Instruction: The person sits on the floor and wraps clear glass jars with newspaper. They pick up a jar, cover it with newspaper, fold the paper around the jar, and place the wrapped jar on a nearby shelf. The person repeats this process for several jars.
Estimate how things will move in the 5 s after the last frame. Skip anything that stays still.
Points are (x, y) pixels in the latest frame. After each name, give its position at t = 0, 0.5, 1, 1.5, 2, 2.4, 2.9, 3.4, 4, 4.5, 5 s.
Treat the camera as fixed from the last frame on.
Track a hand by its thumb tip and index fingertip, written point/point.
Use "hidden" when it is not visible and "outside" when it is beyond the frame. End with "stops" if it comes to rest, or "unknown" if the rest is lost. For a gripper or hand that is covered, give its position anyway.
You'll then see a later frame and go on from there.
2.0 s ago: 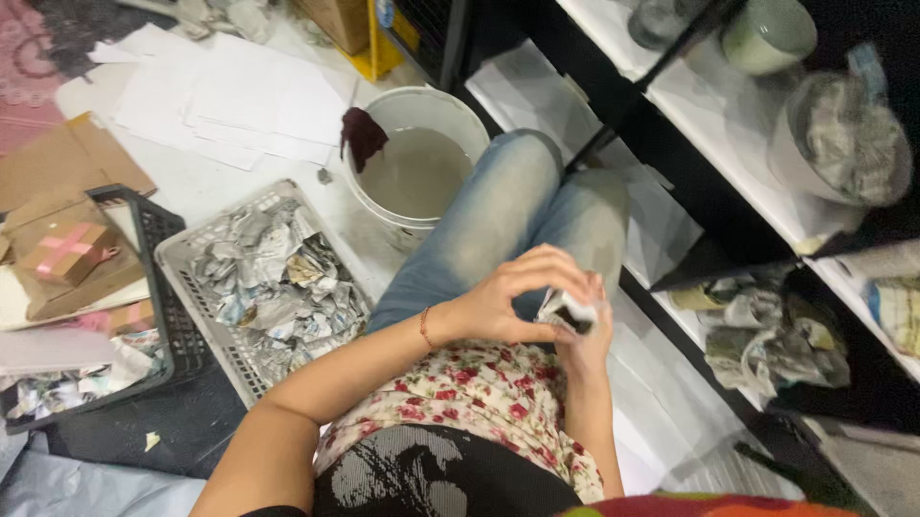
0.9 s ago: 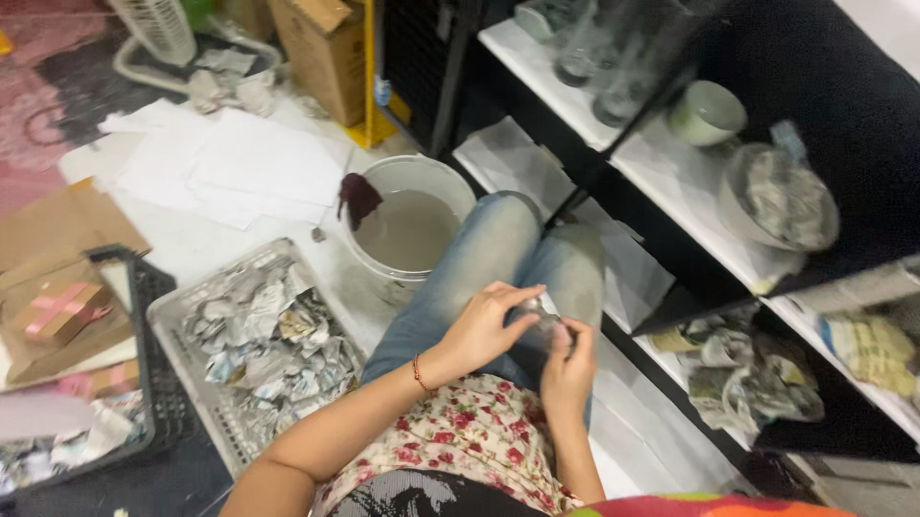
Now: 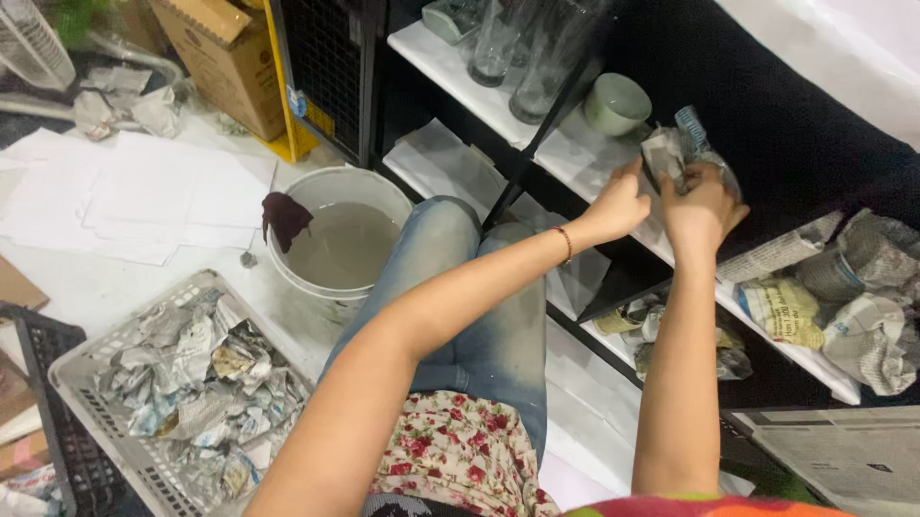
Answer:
small newspaper-wrapped jar: (666, 158) (692, 152) stops
newspaper sheet with red SAIGON masthead: hidden hidden hidden hidden hidden hidden hidden (268, 396) (254, 359) (266, 310) (292, 266)
crumpled newspaper scrap with blue patch: hidden hidden hidden (79, 402) (79, 402) (79, 402) hidden hidden hidden (218, 332) (233, 290)
left hand: (647, 192)/(639, 149) (647, 187)/(650, 161) (349, 263)/(362, 241) (199, 381)/(164, 368) (283, 439)/(280, 426) (219, 380)/(202, 399) (193, 378)/(187, 392) (217, 396)/(209, 406) (227, 359)/(208, 353) (222, 378)/(166, 371) (260, 350)/(225, 327)
right hand: (660, 179)/(685, 174) (650, 179)/(689, 160) (352, 268)/(347, 245) (274, 337)/(270, 345) (280, 347)/(282, 351) (273, 341)/(267, 344) (269, 337)/(260, 336) (270, 336)/(261, 336) (236, 337)/(232, 331) (256, 312)/(262, 305) (296, 282)/(291, 287)

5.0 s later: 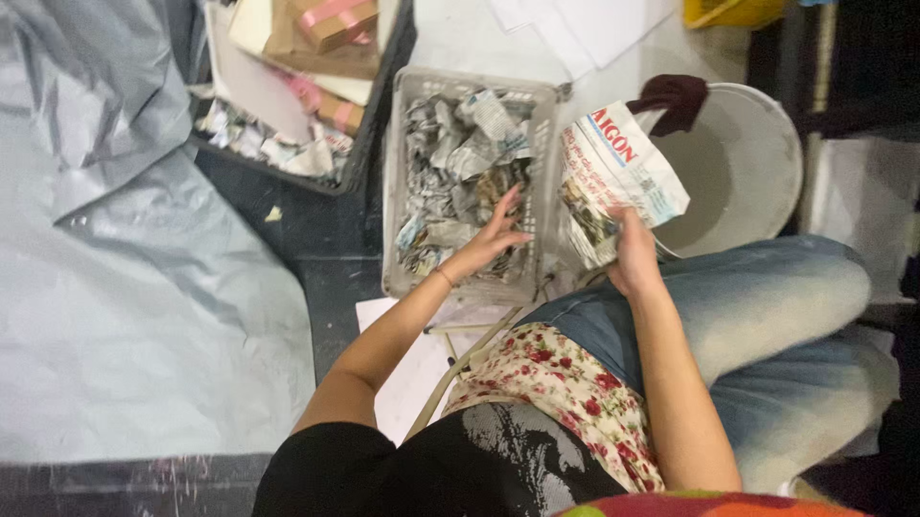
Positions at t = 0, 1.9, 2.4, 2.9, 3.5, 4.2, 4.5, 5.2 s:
tall clear glass jar: hidden hidden hidden outside (889, 492) (881, 481) (872, 478) (895, 482)
newspaper sheet with red SAIGON masthead: (615, 180) outside outside outside outside outside outside (897, 480)
left hand: (533, 241)/(521, 183) outside outside outside outside/(837, 477) (841, 505)/(815, 460) (831, 496)/(813, 453) (813, 475)/(846, 446)
right hand: (618, 214)/(602, 206) outside outside outside outside outside outside outside

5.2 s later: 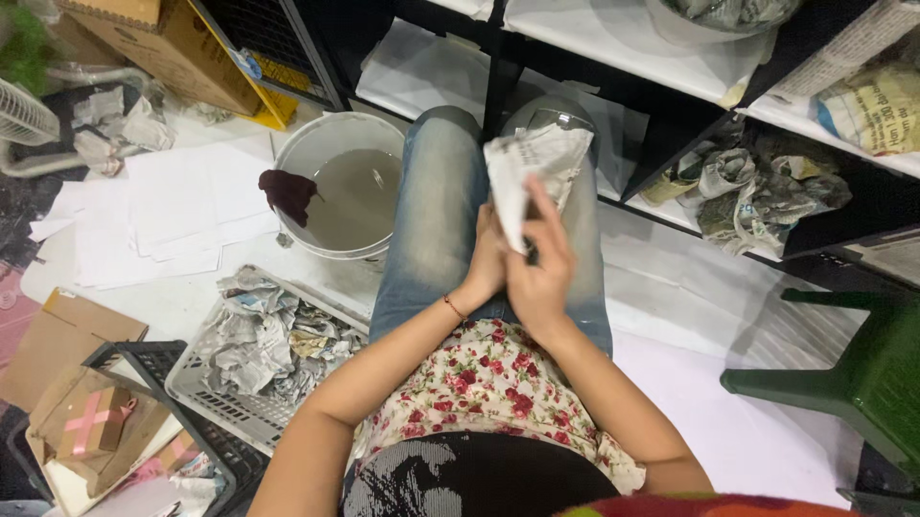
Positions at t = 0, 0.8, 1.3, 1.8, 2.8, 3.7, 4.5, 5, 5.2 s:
tall clear glass jar: (543, 169) (565, 210) (564, 258) (589, 262) (588, 293) (471, 222) (293, 287) (300, 261) (304, 259)
newspaper sheet with red SAIGON masthead: (535, 172) (565, 203) (566, 258) (586, 258) (591, 293) (468, 219) (291, 286) (298, 259) (302, 257)
crumpled newspaper scrap with blue patch: (252, 292) (252, 292) (252, 292) (252, 292) (252, 292) (252, 292) (252, 292) (232, 290) (251, 312)
left hand: (524, 228)/(510, 193) (526, 251)/(539, 219) (523, 283)/(537, 219) (529, 277)/(542, 244) (547, 295)/(589, 270) (495, 263)/(477, 213) (299, 323)/(293, 312) (252, 298)/(247, 309) (257, 321)/(249, 333)
right hand: (513, 234)/(516, 233) (509, 233)/(497, 186) (567, 243)/(588, 230) (577, 222)/(595, 220) (578, 247)/(574, 253) (470, 297)/(488, 213) (308, 323)/(300, 293) (305, 299)/(307, 280) (308, 297)/(309, 279)

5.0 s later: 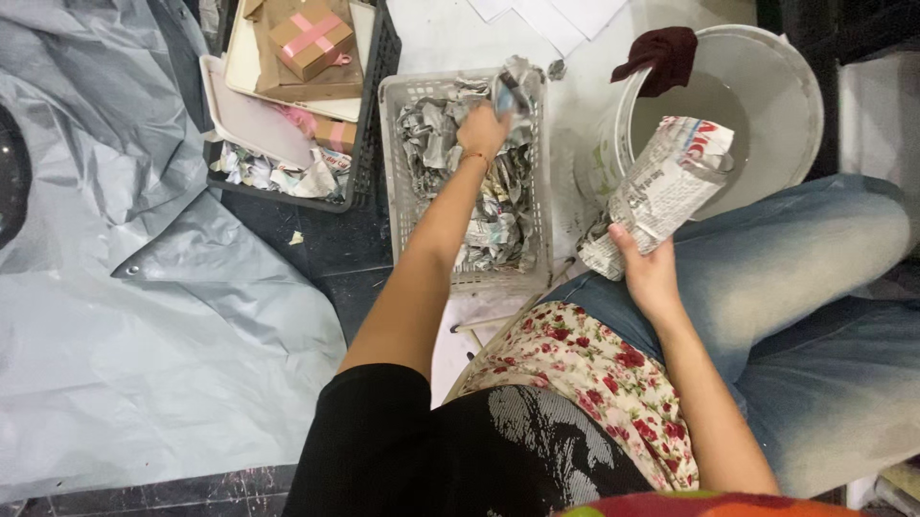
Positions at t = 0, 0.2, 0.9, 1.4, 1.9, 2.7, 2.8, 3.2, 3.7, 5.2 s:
tall clear glass jar: (655, 198) (657, 199) (646, 198) (642, 202) (647, 199) (698, 271) (703, 316) (721, 380) (890, 487) (781, 435)
newspaper sheet with red SAIGON masthead: (657, 195) (658, 196) (647, 195) (643, 199) (647, 198) (695, 271) (702, 316) (717, 384) (885, 486) (775, 437)
newspaper piece with red headline and pale blue patch: hidden hidden hidden hidden hidden (571, 212) (601, 237) (634, 344) (830, 399) (718, 352)
crumpled newspaper scrap with blue patch: (509, 89) (490, 119) (489, 219) (466, 239) (442, 173) (451, 176) stops
left hand: (509, 114)/(489, 112) (483, 131)/(462, 126) (469, 202)/(467, 199) (445, 219)/(438, 210) (470, 217)/(455, 191) (576, 207)/(583, 167) (607, 236)/(626, 202) (702, 344)/(722, 337) (751, 410)/(808, 368) (714, 388)/(752, 365)
right hand: (616, 228)/(627, 209) (617, 227)/(626, 208) (607, 226)/(627, 202) (602, 231)/(624, 206) (605, 235)/(626, 209) (688, 328)/(649, 269) (708, 375)/(668, 298) (701, 453)/(731, 372) outside/(833, 434) (701, 441)/(762, 427)

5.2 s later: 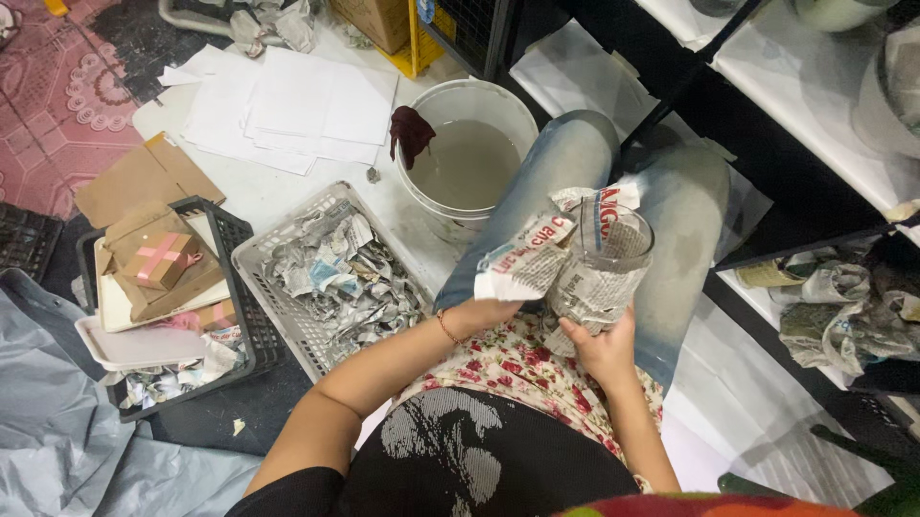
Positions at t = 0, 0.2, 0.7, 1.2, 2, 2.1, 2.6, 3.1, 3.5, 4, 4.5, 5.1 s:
tall clear glass jar: (598, 276) (604, 275) (577, 309) (536, 303) (512, 288) (495, 267) (374, 232) (375, 234) (379, 235) (473, 205) (568, 231) (564, 216)
newspaper sheet with red SAIGON masthead: (597, 280) (601, 282) (577, 319) (543, 320) (514, 298) (496, 271) (374, 232) (374, 232) (377, 233) (471, 206) (563, 237) (562, 227)
newspaper piece with red headline and pale blue patch: (529, 256) (539, 251) (586, 273) hidden hidden hidden hidden hidden hidden hidden hidden hidden
torn newspaper sheet with colour photo: hidden hidden hidden hidden hidden hidden hidden hidden hidden (321, 259) (429, 246) (444, 221)
crumpled newspaper scrap with blue patch: (331, 274) (331, 274) (331, 274) (331, 274) (331, 274) (331, 274) (331, 274) (299, 247) (299, 250) (291, 166) hidden hidden
left hand: (546, 280)/(555, 249) (551, 253)/(561, 230) (571, 246)/(574, 225) (532, 323)/(535, 322) (498, 289)/(496, 290) (467, 241)/(470, 241) (321, 306)/(296, 292) (285, 273)/(284, 279) (303, 285)/(289, 287) (319, 246)/(312, 229) (386, 161)/(439, 174) (435, 234)/(472, 210)
right hand: (560, 320)/(589, 281) (563, 321)/(591, 284) (541, 334)/(576, 276) (531, 347)/(550, 281) (495, 322)/(513, 257) (479, 303)/(490, 249) (371, 267)/(372, 227) (375, 267)/(375, 226) (379, 266)/(376, 223) (459, 250)/(463, 226) (555, 294)/(552, 236) (530, 271)/(569, 218)

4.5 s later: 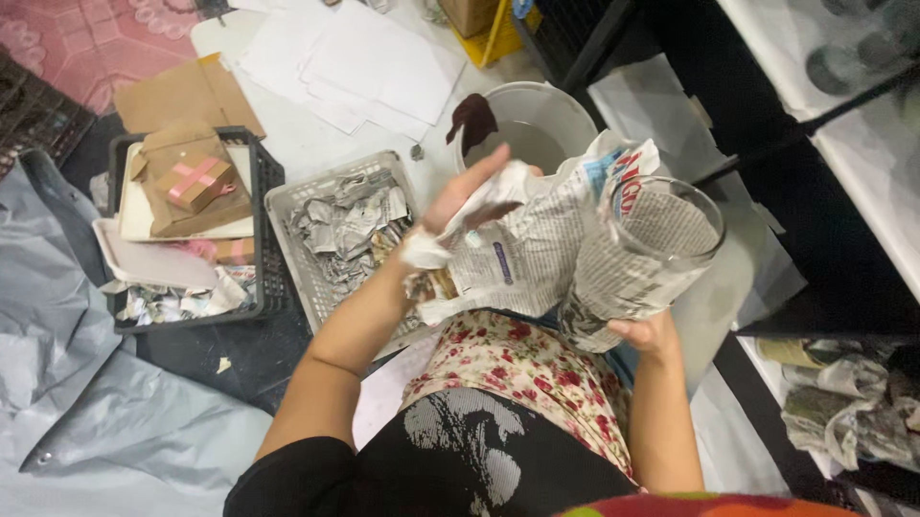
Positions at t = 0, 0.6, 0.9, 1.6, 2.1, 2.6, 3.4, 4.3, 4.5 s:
tall clear glass jar: (640, 266) (656, 253) (657, 252) (639, 263) (657, 251) (629, 231) (627, 255) (616, 285) (618, 278)
newspaper sheet with red SAIGON masthead: (632, 270) (650, 263) (651, 262) (632, 280) (667, 208) (630, 208) (614, 313) (588, 337) (584, 336)
torn newspaper sheet with colour photo: (510, 244) (526, 222) (515, 260) (537, 232) (705, 260) (643, 203) (640, 212) (642, 250) (649, 257)
left hand: (496, 149)/(541, 176) (517, 234)/(554, 219) (548, 260)/(565, 228) (570, 254)/(559, 195) (689, 277)/(636, 167) (660, 259)/(614, 177) (647, 281)/(608, 191) (619, 296)/(614, 222) (611, 307)/(604, 207)
right hand: (609, 324)/(620, 266) (604, 297)/(659, 256) (594, 288)/(681, 243) (582, 303)/(648, 262) (589, 285)/(640, 244) (618, 291)/(674, 248) (670, 272)/(672, 251) (623, 302)/(686, 258) (639, 317)/(706, 269)

